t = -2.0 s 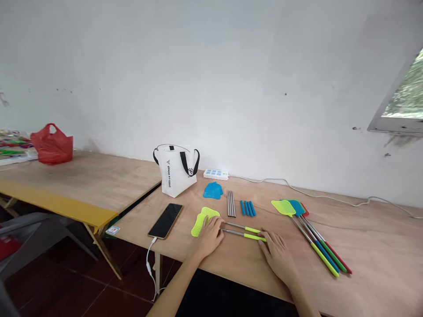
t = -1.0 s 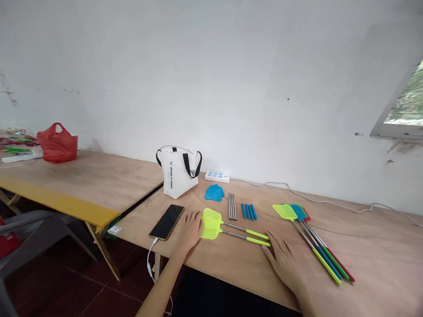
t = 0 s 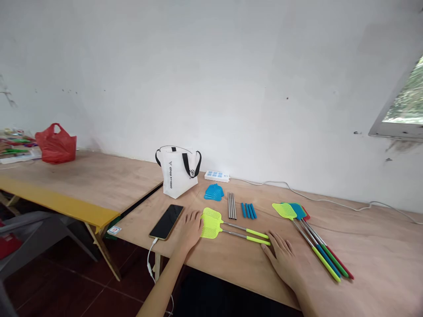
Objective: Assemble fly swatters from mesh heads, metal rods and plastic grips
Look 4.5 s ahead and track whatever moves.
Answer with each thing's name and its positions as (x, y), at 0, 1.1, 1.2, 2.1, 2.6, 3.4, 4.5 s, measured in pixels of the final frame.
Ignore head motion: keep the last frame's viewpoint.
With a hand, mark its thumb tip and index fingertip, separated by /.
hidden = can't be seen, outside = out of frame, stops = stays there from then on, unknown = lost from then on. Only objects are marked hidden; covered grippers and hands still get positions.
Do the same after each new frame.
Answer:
pair of yellow-green fly swatters: (231, 229) (231, 229) (231, 229) (231, 229) (231, 228) (290, 224) (296, 231)
left hand: (201, 219)/(203, 215) (201, 219)/(203, 215) (201, 219)/(203, 214) (201, 219)/(203, 215) (207, 215)/(206, 209) (213, 217)/(211, 212) (217, 226)/(219, 224)
right hand: (265, 246)/(265, 233) (264, 245)/(264, 233) (264, 245)/(265, 233) (264, 245)/(265, 234) (265, 245)/(263, 242) (296, 243)/(292, 227) (304, 250)/(297, 237)

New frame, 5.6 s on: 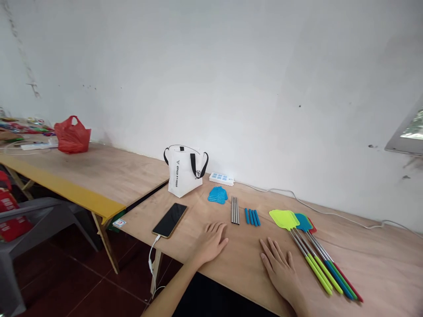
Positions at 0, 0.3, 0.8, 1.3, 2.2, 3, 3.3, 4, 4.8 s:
telescopic metal rod: (238, 210) (238, 210) (238, 210) (239, 204) (245, 211) (247, 242) (257, 263) (231, 237) (240, 241)
telescopic metal rod: (236, 210) (236, 210) (236, 210) (238, 204) (243, 211) (245, 243) (254, 264) (230, 238) (241, 244)
telescopic metal rod: (234, 210) (234, 210) (234, 210) (234, 205) (250, 208) stops
telescopic metal rod: (232, 210) (232, 210) (232, 210) (229, 202) stops
blue plastic grip: (254, 217) (254, 217) (254, 217) (254, 217) (253, 217) (255, 217) (255, 217) (257, 226) (268, 231)
blue plastic grip: (258, 217) (258, 217) (258, 217) (258, 217) (256, 214) (258, 215) (257, 215) (264, 222) (268, 227)
left hand: (227, 238)/(229, 227) (234, 243)/(233, 225) (247, 227)/(240, 212) (246, 224)/(242, 211) (251, 233)/(245, 220) (256, 281)/(257, 281) (248, 260)/(251, 262) (234, 242)/(230, 238) (245, 247)/(239, 240)
right hand: (264, 257)/(260, 242) (262, 257)/(260, 241) (262, 257)/(260, 240) (264, 258)/(261, 241) (257, 231)/(254, 217) (256, 230)/(253, 218) (257, 230)/(253, 219) (269, 237)/(260, 231) (271, 234)/(264, 228)

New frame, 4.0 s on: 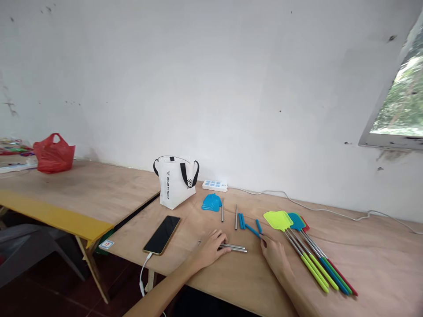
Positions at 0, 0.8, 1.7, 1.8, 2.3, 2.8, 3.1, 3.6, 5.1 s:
telescopic metal rod: (225, 246) (234, 249) (230, 244) (229, 244) (230, 244) (231, 244) (231, 246) (229, 246) (230, 253)
telescopic metal rod: (223, 247) (234, 253) (228, 248) (228, 247) (228, 248) (230, 249) (229, 249) (228, 251) (230, 256)
blue plastic grip: (252, 231) (263, 235) (265, 246) stops
blue plastic grip: (259, 226) (263, 231) (269, 246) stops
blue mesh swatter head: (211, 204) (211, 204) (212, 204) (212, 205) (207, 204) (200, 210) (199, 213) (196, 224) (193, 240)
blue mesh swatter head: hidden hidden hidden hidden hidden hidden hidden (194, 227) (191, 248)
left hand: (231, 251)/(226, 247) (242, 255)/(236, 248) (218, 209)/(211, 197) (218, 209)/(213, 197) (216, 208)/(214, 202) (213, 207)/(209, 204) (211, 208)/(207, 204) (208, 220)/(207, 219) (245, 268)/(249, 250)
right hand: (265, 241)/(256, 236) (267, 238)/(260, 232) (247, 264)/(238, 250) (247, 264)/(238, 250) (247, 264)/(237, 250) (247, 263)/(237, 249) (247, 263)/(238, 249) (248, 263)/(239, 253) (253, 261)/(244, 253)

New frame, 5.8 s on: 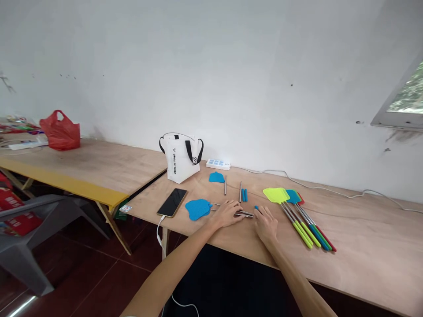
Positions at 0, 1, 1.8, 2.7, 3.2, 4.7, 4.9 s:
telescopic metal rod: (233, 210) (235, 221) (234, 217) (230, 219) (227, 219) (228, 214) (228, 215)
telescopic metal rod: (233, 213) (234, 224) (233, 223) (229, 222) (231, 224) (229, 220) (230, 219)
blue plastic grip: (257, 210) (259, 219) (261, 222) (256, 223) (245, 224) (244, 216) (243, 216)
blue plastic grip: (259, 209) (263, 218) (260, 215) (260, 215) (260, 215) (261, 217) (260, 219)
left hand: (244, 216)/(243, 213) (236, 225)/(234, 224) (236, 221)/(234, 222) (236, 222)/(236, 223) (237, 223)/(239, 222) (235, 220)/(234, 221) (234, 219)/(233, 221)
right hand: (258, 215)/(254, 218) (262, 222)/(262, 222) (268, 226)/(261, 222) (264, 225)/(256, 223) (254, 226)/(246, 222) (262, 222)/(261, 217) (264, 220)/(264, 220)

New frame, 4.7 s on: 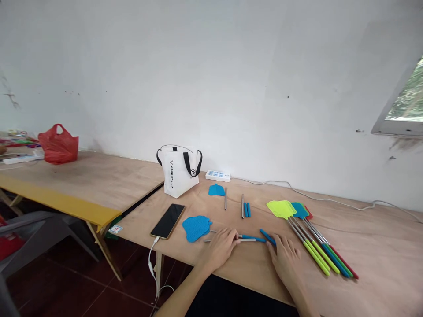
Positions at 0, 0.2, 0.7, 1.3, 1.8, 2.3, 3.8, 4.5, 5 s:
blue plastic grip: (249, 237) (248, 237) (259, 239) (248, 240) (248, 240) (246, 240) (252, 234) stops
blue plastic grip: (267, 237) (266, 239) (258, 242) (253, 245) (247, 248) (250, 246) (253, 241) stops
left hand: (238, 241)/(237, 243) (237, 240)/(237, 242) (236, 238)/(235, 244) (241, 245)/(241, 247) (242, 248)/(241, 249) (241, 246)/(241, 245) (225, 241)/(239, 237) (234, 238)/(237, 240) (236, 241)/(239, 240)
right hand: (269, 243)/(267, 236) (272, 240)/(271, 241) (268, 241)/(263, 241) (261, 244)/(256, 247) (253, 249)/(245, 247) (250, 249)/(246, 246) (260, 245)/(253, 239) (255, 247)/(249, 250) (253, 247)/(248, 250)

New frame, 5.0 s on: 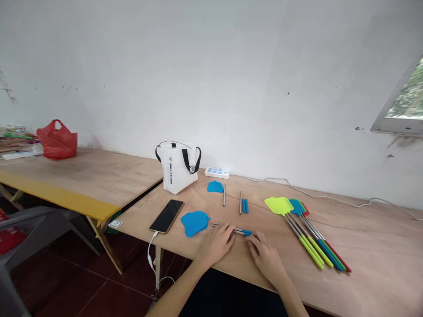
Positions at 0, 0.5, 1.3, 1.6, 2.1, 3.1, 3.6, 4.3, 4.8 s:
telescopic metal rod: (232, 227) (232, 226) (231, 227) (230, 229) (228, 233) (237, 224) (238, 222) (255, 239) (261, 248)
telescopic metal rod: (231, 230) (230, 228) (230, 229) (227, 231) (223, 236) (231, 229) (231, 229) (231, 229) hidden
blue plastic grip: (250, 232) (252, 230) (252, 231) (249, 231) (250, 240) (258, 234) (259, 235) (287, 255) (290, 257)
blue plastic grip: (249, 235) (249, 234) (249, 233) (249, 233) (250, 244) (247, 234) stops
blue mesh swatter head: (196, 221) (196, 221) (196, 221) (196, 221) (198, 221) (205, 203) (207, 206) (222, 217) (224, 233)
right hand: (250, 242)/(245, 245) (250, 242)/(245, 245) (254, 234)/(249, 242) (251, 238)/(247, 243) (247, 243)/(246, 238) (255, 237)/(251, 234) (256, 238)/(250, 230) (252, 240)/(247, 235) (250, 244)/(244, 242)

